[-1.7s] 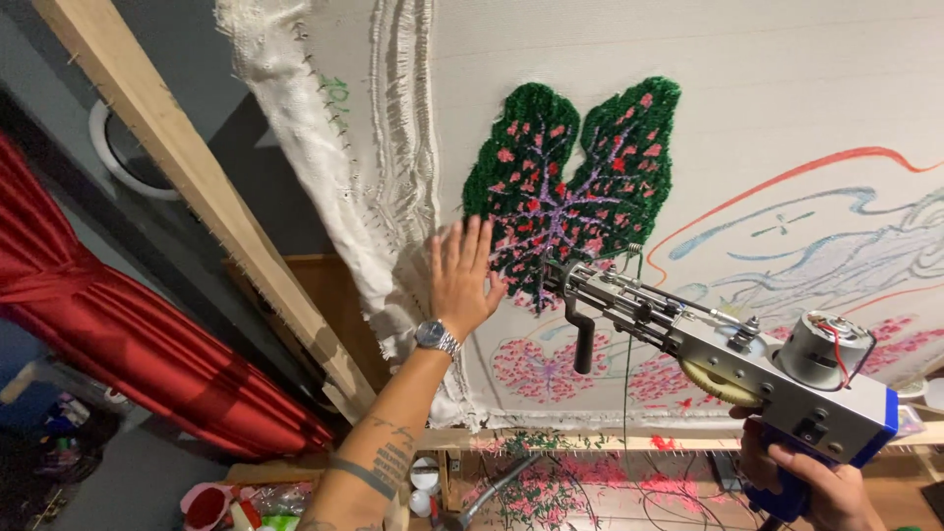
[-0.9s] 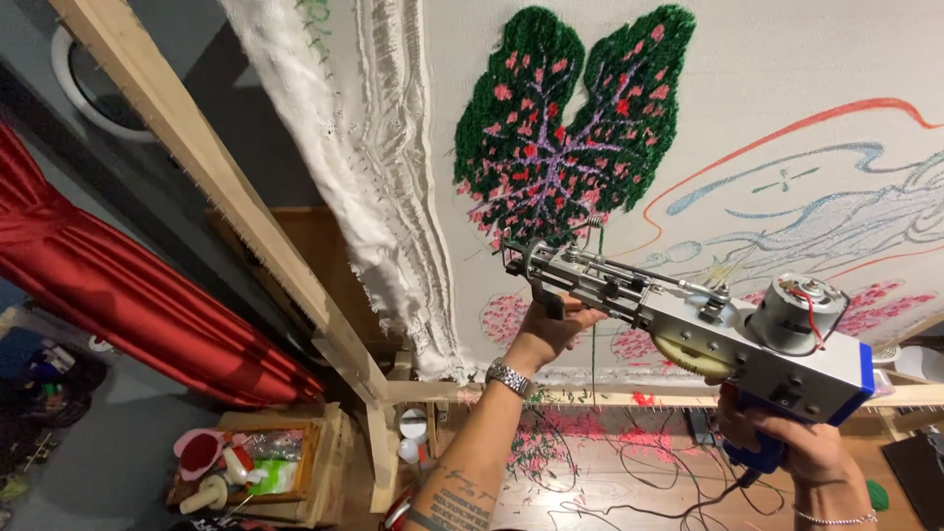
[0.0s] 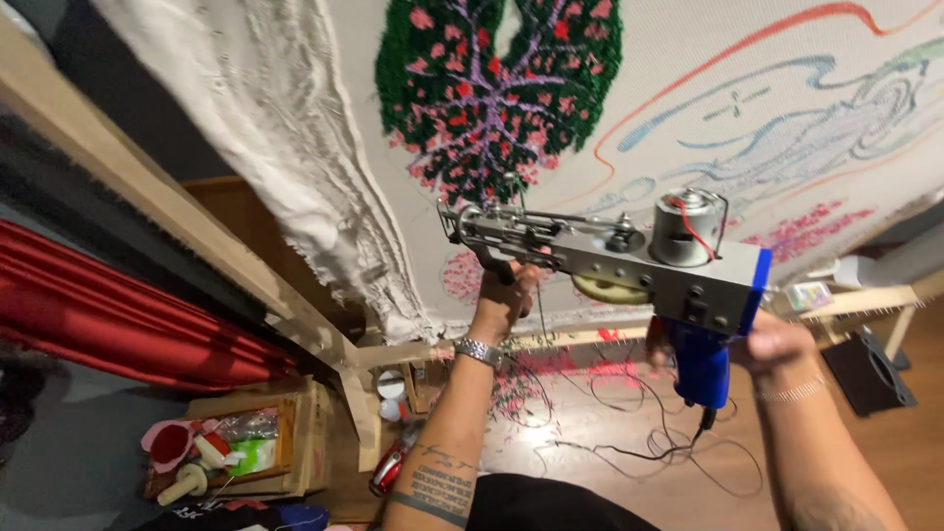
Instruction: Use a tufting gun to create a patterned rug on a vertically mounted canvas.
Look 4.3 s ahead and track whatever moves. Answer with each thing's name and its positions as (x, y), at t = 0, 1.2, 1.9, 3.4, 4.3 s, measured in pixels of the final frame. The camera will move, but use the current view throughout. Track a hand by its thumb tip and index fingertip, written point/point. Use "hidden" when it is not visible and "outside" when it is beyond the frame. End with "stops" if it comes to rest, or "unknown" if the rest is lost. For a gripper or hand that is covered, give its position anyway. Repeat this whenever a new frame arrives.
tufting gun: (634, 268) (423, 258) (353, 264) (550, 291) (541, 303)
green yarn strand: (540, 317) hidden (555, 241) (426, 298) (426, 298)
left hand: (539, 268)/(532, 280) (382, 244)/(391, 240) (319, 267)/(330, 257) (456, 254)/(447, 244) (459, 241)/(447, 263)
right hand: (755, 350)/(664, 309) (799, 239)/(781, 231) (571, 179)/(558, 191) (556, 369)/(555, 349) (531, 380)/(533, 360)

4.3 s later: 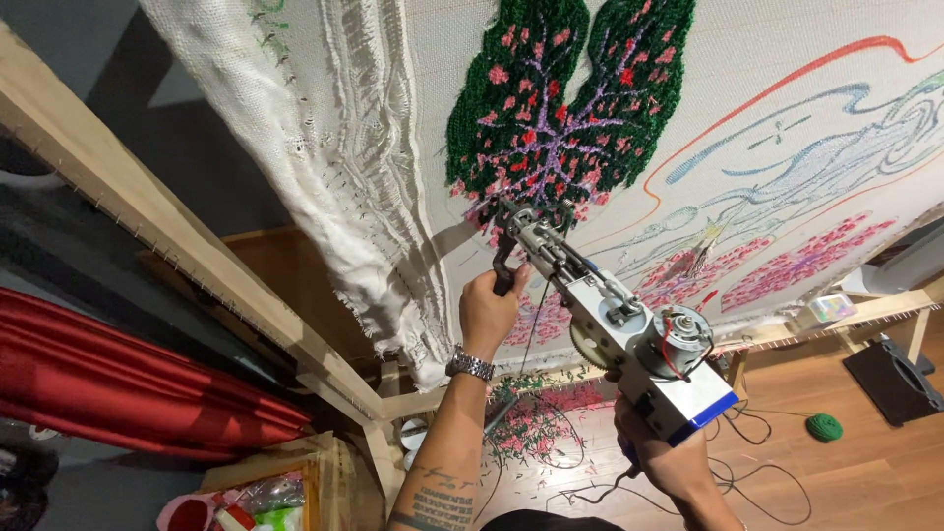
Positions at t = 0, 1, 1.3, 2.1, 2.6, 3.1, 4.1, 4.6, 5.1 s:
tufting gun: (619, 327) (612, 325) (591, 306) (566, 290) (569, 283) (584, 285) (635, 306) (608, 297) (569, 283)
left hand: (527, 267)/(511, 290) (526, 261)/(508, 286) (513, 249)/(499, 269) (481, 239)/(466, 245) (487, 226)/(469, 231) (487, 225)/(471, 234) (563, 282)/(560, 283) (547, 274)/(544, 273) (512, 247)/(502, 247)
right hand: (617, 408)/(615, 386) (612, 409)/(611, 385) (594, 395)/(597, 384) (571, 381)/(576, 355) (575, 383)/(586, 361) (584, 375)/(587, 347) (648, 397)/(648, 374) (625, 386)/(619, 356) (583, 367)/(590, 344)

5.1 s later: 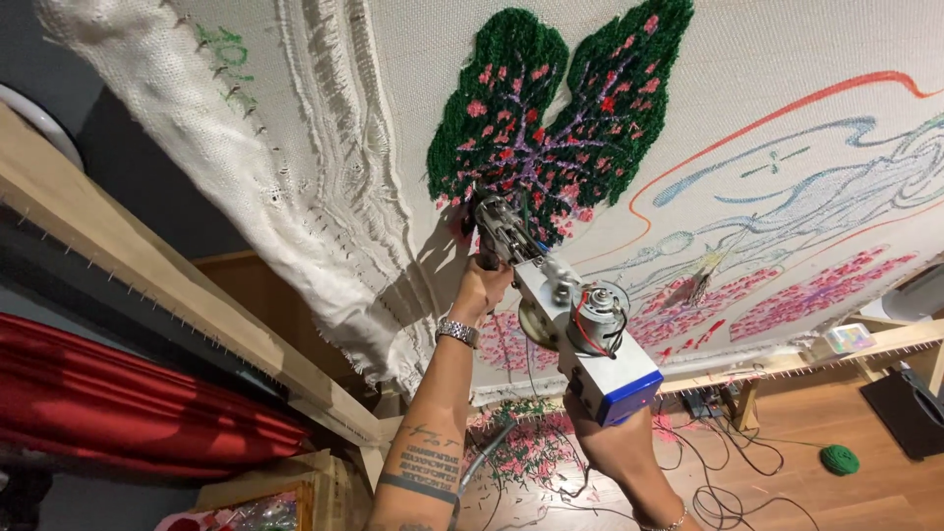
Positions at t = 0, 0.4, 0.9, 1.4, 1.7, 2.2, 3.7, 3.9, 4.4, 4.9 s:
tufting gun: (563, 307) (565, 305) (606, 316) (669, 335) (633, 328) (621, 320) (648, 316) (675, 322) (631, 316) (599, 309)
left hand: (510, 266)/(500, 266) (491, 246)/(496, 237) (535, 281)/(521, 271) (570, 295)/(563, 294) (562, 306)/(554, 304) (549, 299)/(542, 291) (561, 280)/(563, 275) (572, 286)/(573, 279) (562, 301)/(554, 296) (535, 284)/(530, 285)
right hand: (570, 398)/(578, 373) (575, 404)/(587, 378) (618, 418)/(624, 394) (673, 441)/(674, 413) (653, 431)/(651, 401) (635, 418)/(632, 382) (669, 413)/(668, 393) (691, 422)/(691, 396) (666, 416)/(665, 388) (620, 414)/(621, 399)

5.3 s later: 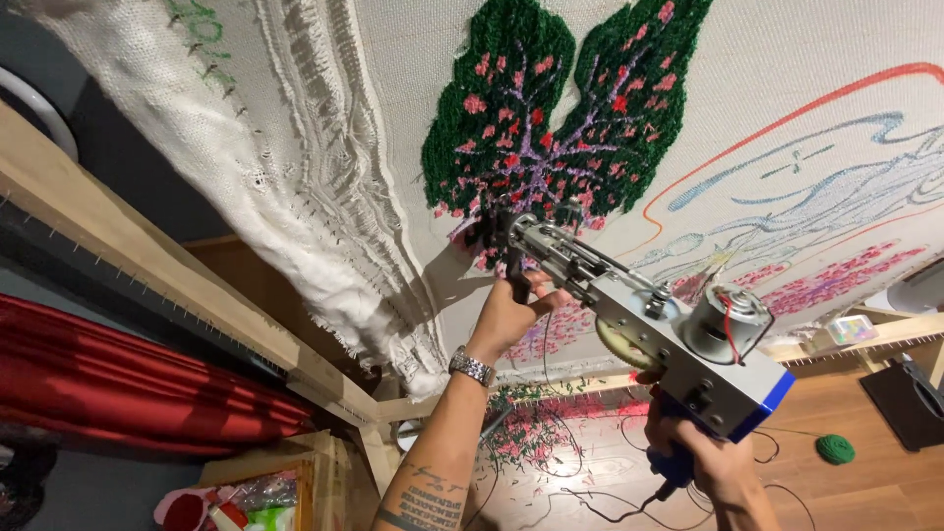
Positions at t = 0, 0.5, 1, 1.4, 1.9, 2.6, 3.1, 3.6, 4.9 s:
tufting gun: (649, 322) (634, 321) (582, 308) (580, 303) (570, 297) (589, 299) (668, 321) (642, 318) (581, 289)
left hand: (566, 297)/(548, 287) (551, 294)/(536, 296) (524, 273)/(513, 269) (522, 265)/(512, 261) (514, 257)/(503, 251) (520, 253)/(509, 246) (572, 279)/(574, 284) (563, 299)/(556, 295) (523, 252)/(516, 257)
right hand: (668, 426)/(652, 388) (655, 428)/(641, 393) (604, 411)/(608, 386) (591, 395)/(599, 372) (583, 391)/(584, 363) (598, 400)/(602, 371) (679, 436)/(677, 412) (666, 425)/(659, 395) (599, 392)/(602, 367)

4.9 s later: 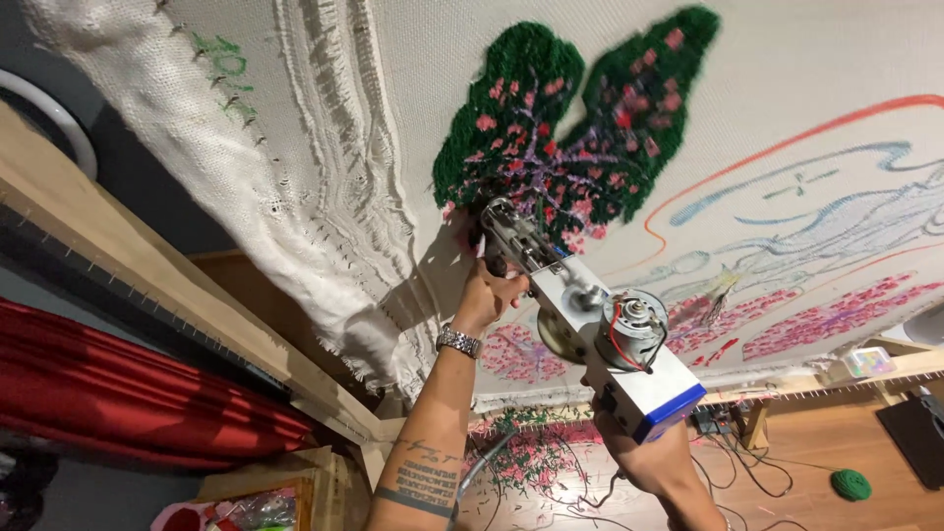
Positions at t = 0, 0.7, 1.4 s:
tufting gun: (583, 313) (657, 335) (645, 330)
left hand: (526, 275)/(520, 279) (567, 298)/(564, 307) (569, 319)/(561, 315)
right hand: (599, 417)/(603, 392) (682, 444)/(680, 422) (675, 446)/(659, 406)

